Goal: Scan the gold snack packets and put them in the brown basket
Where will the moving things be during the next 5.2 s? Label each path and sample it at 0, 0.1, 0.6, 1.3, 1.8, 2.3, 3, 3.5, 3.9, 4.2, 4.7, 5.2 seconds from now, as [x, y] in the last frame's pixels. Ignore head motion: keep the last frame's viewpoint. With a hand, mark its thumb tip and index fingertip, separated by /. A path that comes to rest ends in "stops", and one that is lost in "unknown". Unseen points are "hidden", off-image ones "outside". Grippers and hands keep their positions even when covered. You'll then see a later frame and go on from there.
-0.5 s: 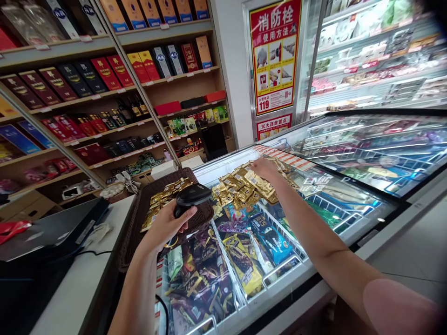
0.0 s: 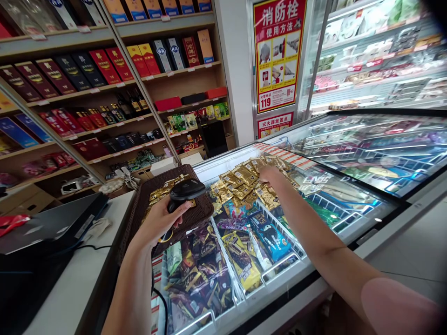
black barcode scanner: [184, 195] [181, 194] [121, 205] [118, 202] [138, 195] [150, 193] [184, 197] [193, 198] [172, 195] [151, 202] [105, 211] [117, 203]
gold snack packet: [267, 195] [267, 195] [259, 200] [259, 200] hidden hidden hidden hidden hidden hidden hidden hidden
gold snack packet: hidden hidden hidden [165, 214] [199, 193] [209, 191] [235, 183] [237, 181] [237, 207] [238, 215] stops
left hand: [194, 204]/[185, 208] [190, 203]/[181, 208] [139, 203]/[132, 214] [131, 204]/[129, 215] [148, 200]/[146, 208] [162, 200]/[154, 210] [192, 207]/[183, 212] [200, 209]/[192, 212] [181, 204]/[172, 214] [162, 208]/[152, 218] [122, 209]/[116, 222] [130, 205]/[126, 216]
right hand: [255, 181]/[258, 174] [255, 179]/[257, 174] [200, 195]/[202, 194] [168, 210]/[167, 212] [209, 188]/[209, 184] [217, 185]/[212, 181] [226, 165]/[228, 168] [231, 166]/[233, 169] [227, 201]/[229, 198] [222, 193]/[221, 195] [149, 225]/[155, 219] [166, 204]/[166, 199]

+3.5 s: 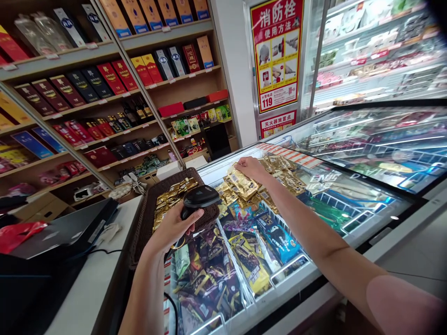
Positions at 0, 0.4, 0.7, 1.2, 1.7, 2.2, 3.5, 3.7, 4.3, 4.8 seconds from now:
black barcode scanner: [198, 200] [178, 198] [159, 205] [116, 216] [127, 207] [170, 199] [197, 203] [192, 206] [117, 216] [125, 211]
gold snack packet: [242, 182] [242, 208] [243, 217] stops
gold snack packet: hidden hidden hidden hidden [172, 211] [237, 189] [244, 191] [241, 202] hidden hidden
left hand: [206, 211]/[198, 214] [187, 207]/[179, 216] [170, 211]/[160, 220] [132, 213]/[127, 225] [140, 209]/[136, 220] [178, 206]/[171, 216] [203, 216]/[194, 220] [198, 216]/[190, 220] [133, 215]/[129, 226] [138, 213]/[136, 221]
right hand: [235, 167]/[237, 170] [233, 203]/[235, 199] [227, 194]/[226, 196] [158, 228]/[163, 222] [173, 207]/[173, 202] [227, 171]/[228, 174] [232, 178]/[232, 180] [228, 192]/[231, 193] [198, 194]/[200, 195] [198, 192]/[196, 192]

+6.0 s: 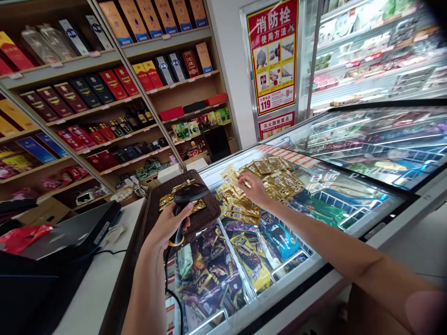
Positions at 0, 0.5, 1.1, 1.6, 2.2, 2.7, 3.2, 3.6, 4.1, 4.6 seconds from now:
black barcode scanner: [187, 197] [204, 199] [196, 198] [125, 217] [128, 211] [172, 199] [198, 196] [200, 196] [161, 195] [132, 213]
gold snack packet: [233, 181] [236, 183] [247, 184] hidden hidden hidden hidden hidden hidden hidden
gold snack packet: hidden hidden hidden hidden [183, 210] [229, 193] [242, 191] [242, 192] [252, 191] hidden
left hand: [196, 204]/[189, 212] [213, 209]/[205, 214] [204, 207]/[196, 213] [141, 213]/[136, 224] [141, 212]/[138, 223] [181, 198]/[182, 206] [207, 202]/[200, 211] [210, 203]/[202, 212] [172, 198]/[166, 208] [146, 212]/[140, 224]
right hand: [237, 184]/[239, 185] [243, 183]/[242, 180] [254, 185]/[249, 178] [214, 196]/[213, 197] [189, 205]/[187, 208] [238, 193]/[229, 191] [250, 189]/[240, 187] [251, 188]/[242, 185] [266, 188]/[255, 191] [210, 201]/[207, 204]

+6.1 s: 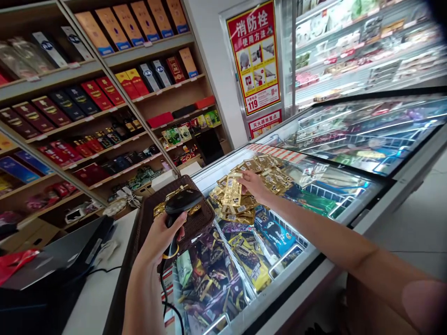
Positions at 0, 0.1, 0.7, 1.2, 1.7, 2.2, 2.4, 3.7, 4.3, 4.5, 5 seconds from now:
black barcode scanner: [180, 206] [181, 206] [200, 211] [185, 208] [166, 210] [124, 226] [109, 232] [195, 212] [194, 212] [192, 212] [191, 202]
gold snack packet: [233, 189] [234, 193] [239, 196] [260, 181] [262, 188] hidden hidden hidden hidden hidden hidden
gold snack packet: hidden hidden hidden hidden hidden hidden [170, 230] [233, 188] [238, 189] [250, 175] [272, 178]
left hand: [189, 213]/[182, 223] [192, 214]/[184, 223] [208, 222]/[198, 227] [194, 217]/[186, 226] [176, 217]/[169, 227] [139, 228]/[134, 239] [125, 232]/[121, 244] [202, 222]/[193, 229] [202, 222]/[192, 229] [201, 224]/[191, 229] [196, 204]/[195, 216]
right hand: [234, 178]/[237, 175] [234, 179]/[235, 176] [234, 182]/[233, 181] [257, 169]/[257, 165] [260, 174]/[259, 174] [207, 196]/[206, 197] [170, 232]/[174, 228] [221, 175]/[226, 176] [223, 175]/[228, 175] [239, 158]/[244, 160] [266, 167]/[267, 166]

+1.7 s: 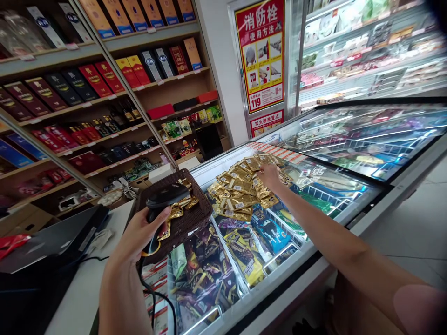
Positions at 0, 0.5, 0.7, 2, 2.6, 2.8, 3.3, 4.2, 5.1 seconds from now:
black barcode scanner: [164, 201] [120, 216] [104, 220] [194, 205] [193, 205] [191, 205] [190, 195] [114, 218] [152, 198]
gold snack packet: hidden hidden [167, 222] [233, 184] [238, 185] [251, 172] [271, 177] hidden hidden
gold snack packet: hidden hidden hidden hidden hidden hidden hidden [166, 219] [203, 189]
left hand: [174, 209]/[166, 219] [136, 218]/[130, 229] [121, 221]/[116, 233] [200, 215]/[191, 222] [201, 215]/[190, 222] [199, 217]/[189, 222] [195, 197]/[193, 209] [130, 215]/[126, 227] [160, 201]/[159, 214]
right hand: [259, 172]/[259, 172] [205, 190]/[205, 192] [166, 225]/[171, 221] [222, 170]/[226, 172] [224, 170]/[228, 171] [241, 154]/[245, 156] [266, 165]/[267, 165] [173, 222]/[174, 215] [214, 183]/[215, 181]

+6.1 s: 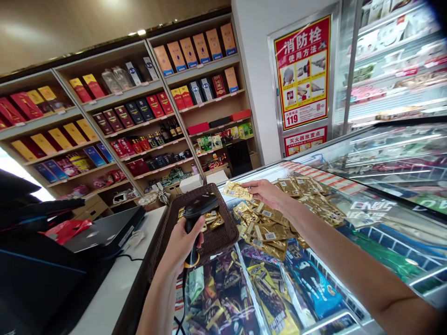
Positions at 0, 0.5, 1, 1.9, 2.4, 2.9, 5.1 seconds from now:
black barcode scanner: [198, 210] [209, 210] [199, 206] [145, 268] [155, 269] [159, 274] hidden
gold snack packet: [237, 191] [241, 191] [273, 208] hidden hidden hidden hidden
gold snack packet: hidden hidden hidden [189, 240] [187, 244] [197, 232] [285, 209]
left hand: [207, 216]/[202, 226] [219, 217]/[213, 228] [212, 211]/[202, 220] [155, 268]/[157, 278] [165, 268]/[166, 277] [169, 275]/[170, 282] unknown
right hand: [246, 193]/[240, 187] [248, 193]/[242, 188] [276, 191]/[273, 191] [191, 255]/[191, 230] [184, 262]/[190, 236] [200, 233]/[202, 226] [289, 196]/[286, 202]

